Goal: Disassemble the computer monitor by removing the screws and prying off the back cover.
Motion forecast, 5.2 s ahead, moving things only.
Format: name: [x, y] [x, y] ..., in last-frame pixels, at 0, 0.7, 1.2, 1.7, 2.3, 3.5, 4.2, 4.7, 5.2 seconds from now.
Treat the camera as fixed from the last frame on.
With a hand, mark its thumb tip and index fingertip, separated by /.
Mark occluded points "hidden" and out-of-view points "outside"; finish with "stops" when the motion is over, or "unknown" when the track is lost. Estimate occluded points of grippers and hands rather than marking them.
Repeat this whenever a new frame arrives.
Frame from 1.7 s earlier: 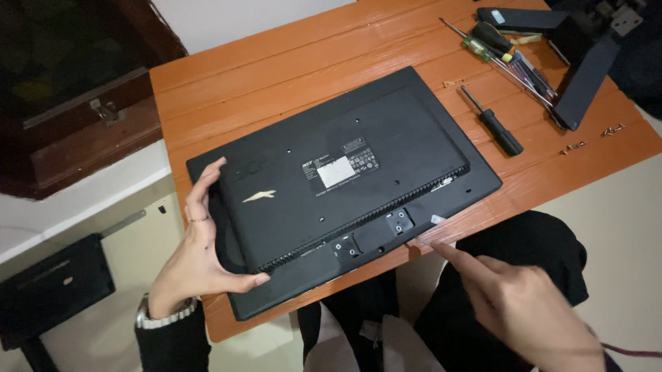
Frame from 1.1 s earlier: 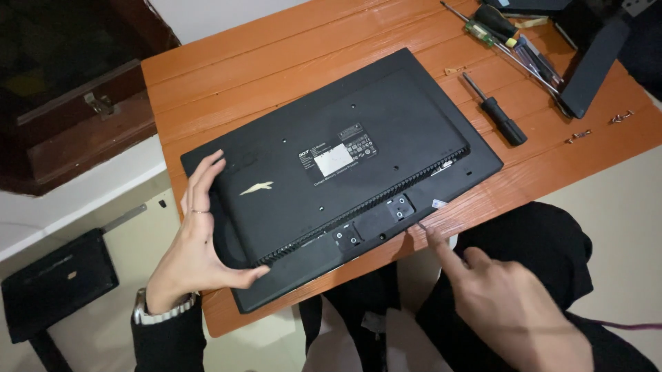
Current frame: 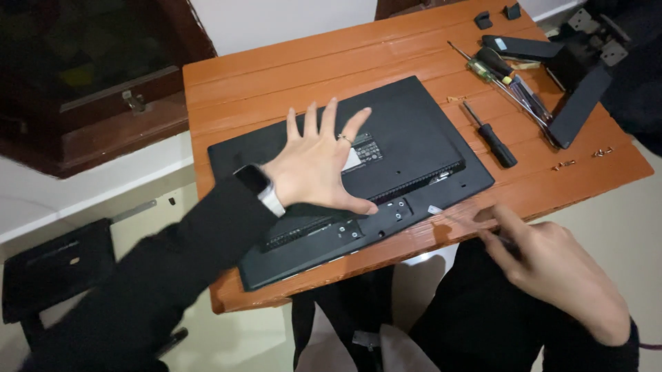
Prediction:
screwdriver with clear purple handle: [488, 231] [495, 226] [473, 221] [468, 216] [460, 212] [478, 231] stops
smartwatch with white strap: [258, 185] [251, 190] [256, 192] [255, 189] [251, 193] outside outside outside outside
left hand: [375, 215]/[366, 106] [370, 216]/[361, 109] [369, 222]/[359, 109] [368, 217]/[363, 109] [367, 219]/[363, 113] [99, 342]/[90, 328] [108, 359]/[88, 356] [113, 326]/[103, 326] [146, 311]/[142, 312]
right hand: [486, 242]/[488, 233] [491, 229]/[496, 232] [487, 228]/[493, 235] [501, 233]/[487, 231] [464, 222]/[460, 217] outside/[232, 367] outside outside [269, 345]/outside

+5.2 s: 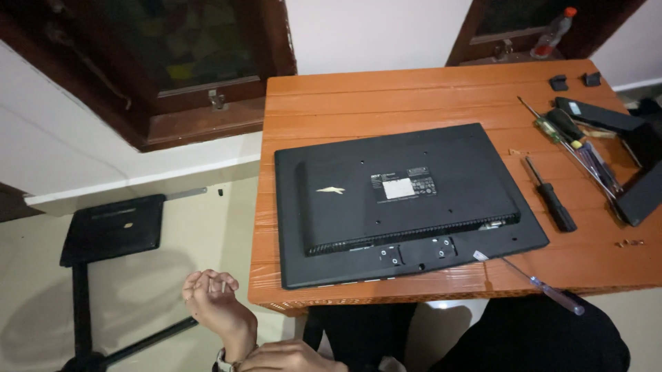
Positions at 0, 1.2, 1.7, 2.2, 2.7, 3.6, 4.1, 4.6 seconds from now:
smartwatch with white strap: [223, 364] [216, 346] [226, 332] [237, 348] [246, 348] [259, 349] [261, 345] [262, 341]
left hand: [204, 277]/[200, 277] [186, 272]/[174, 270] [188, 264]/[176, 264] [222, 279]/[214, 281] [236, 288]/[225, 284] [245, 325]/[242, 328] unknown
right hand: [314, 337]/[240, 371] [307, 363]/[260, 357] unknown

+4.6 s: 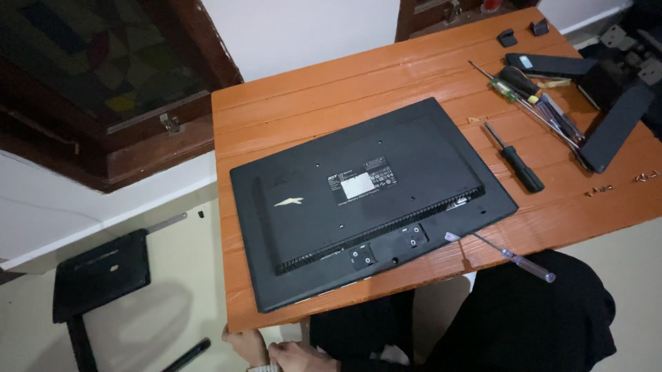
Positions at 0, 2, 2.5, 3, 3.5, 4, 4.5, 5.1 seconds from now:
screwdriver with clear purple handle: [514, 257] [514, 257] [514, 257] [514, 257] [531, 263] [538, 257] [539, 258] [532, 258]
smartwatch with white strap: [265, 368] [280, 364] [262, 359] [266, 362] [258, 358] stops
left hand: [241, 330]/[232, 335] [268, 360]/[282, 358] [269, 354]/[252, 360] [278, 348]/[254, 361] [154, 315]/[132, 323] [296, 163]/[285, 136] [292, 161]/[291, 139] [292, 166]/[296, 148]
right hand: outside/[276, 370] [301, 368]/[293, 371] outside/[300, 366] [541, 279]/[585, 253] [531, 267]/[535, 259] [539, 255]/[542, 260] [543, 254]/[546, 264] [518, 259]/[522, 257]

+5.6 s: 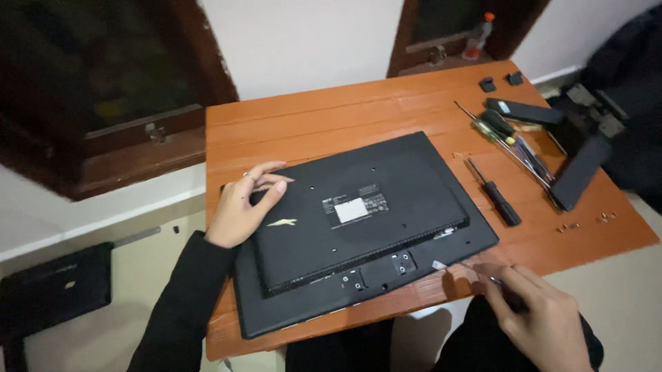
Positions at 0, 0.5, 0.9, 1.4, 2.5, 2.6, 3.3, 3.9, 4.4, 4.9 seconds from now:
screwdriver with clear purple handle: [493, 279] [496, 282] [485, 274] [486, 274] [479, 275] [480, 270] [495, 261] [485, 287] [467, 291] [465, 292]
left hand: [282, 186]/[286, 167] [283, 183]/[288, 167] [289, 179]/[293, 167] [293, 173]/[298, 163] [294, 173]/[299, 160] [294, 173]/[298, 161] [285, 174]/[291, 164] [295, 177]/[302, 169] stops
right hand: [486, 286]/[481, 280] [487, 284]/[484, 281] [492, 279]/[485, 271] [490, 280]/[486, 269] [488, 291]/[475, 272] [493, 289]/[476, 268] [500, 272]/[484, 256] [492, 295]/[481, 280] [476, 303]/[463, 283] [476, 304]/[463, 287]

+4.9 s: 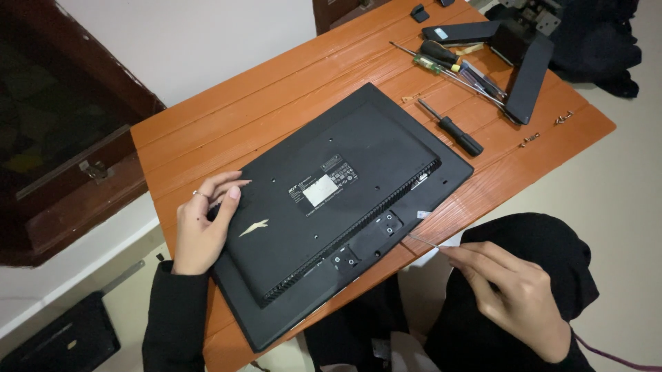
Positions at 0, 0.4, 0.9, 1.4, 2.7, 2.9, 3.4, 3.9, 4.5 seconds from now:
screwdriver with clear purple handle: [447, 251] [446, 254] [442, 259] [441, 255] [438, 246] [436, 245] [434, 242] [439, 250] [461, 225]
left hand: [236, 188]/[242, 175] [236, 190]/[242, 176] [233, 190]/[240, 176] [232, 188]/[240, 177] [234, 185]/[241, 172] [242, 189]/[243, 172] [249, 190]/[247, 169] [307, 219]/[264, 156] [341, 240]/[303, 150]
right hand: [460, 262]/[443, 249] [457, 266]/[443, 253] [455, 270]/[441, 258] [461, 270]/[444, 259] [452, 266]/[438, 246] [456, 265]/[434, 245] [475, 272]/[429, 250] [450, 269]/[431, 252] [469, 242]/[460, 233]

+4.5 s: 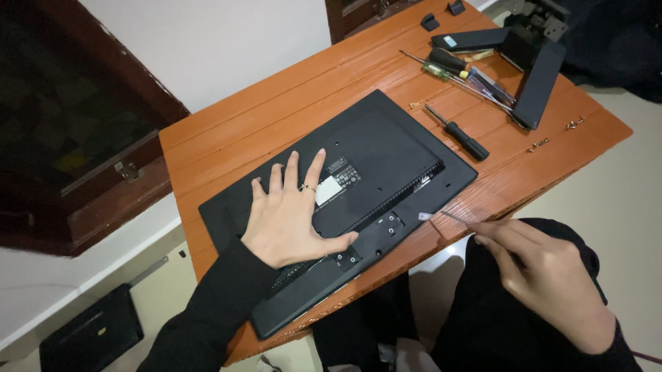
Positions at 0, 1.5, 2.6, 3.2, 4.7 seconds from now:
screwdriver with clear purple handle: [476, 226] [452, 222] [447, 220] [448, 231] [431, 261]
left hand: [355, 237]/[320, 149] [347, 237]/[334, 155] [346, 235]/[334, 152] [348, 239]/[343, 152] [347, 243]/[335, 155]
right hand: [484, 244]/[475, 234] [475, 240]/[455, 235] [463, 229]/[448, 224] [461, 240]/[446, 231] [440, 276]/[423, 260]

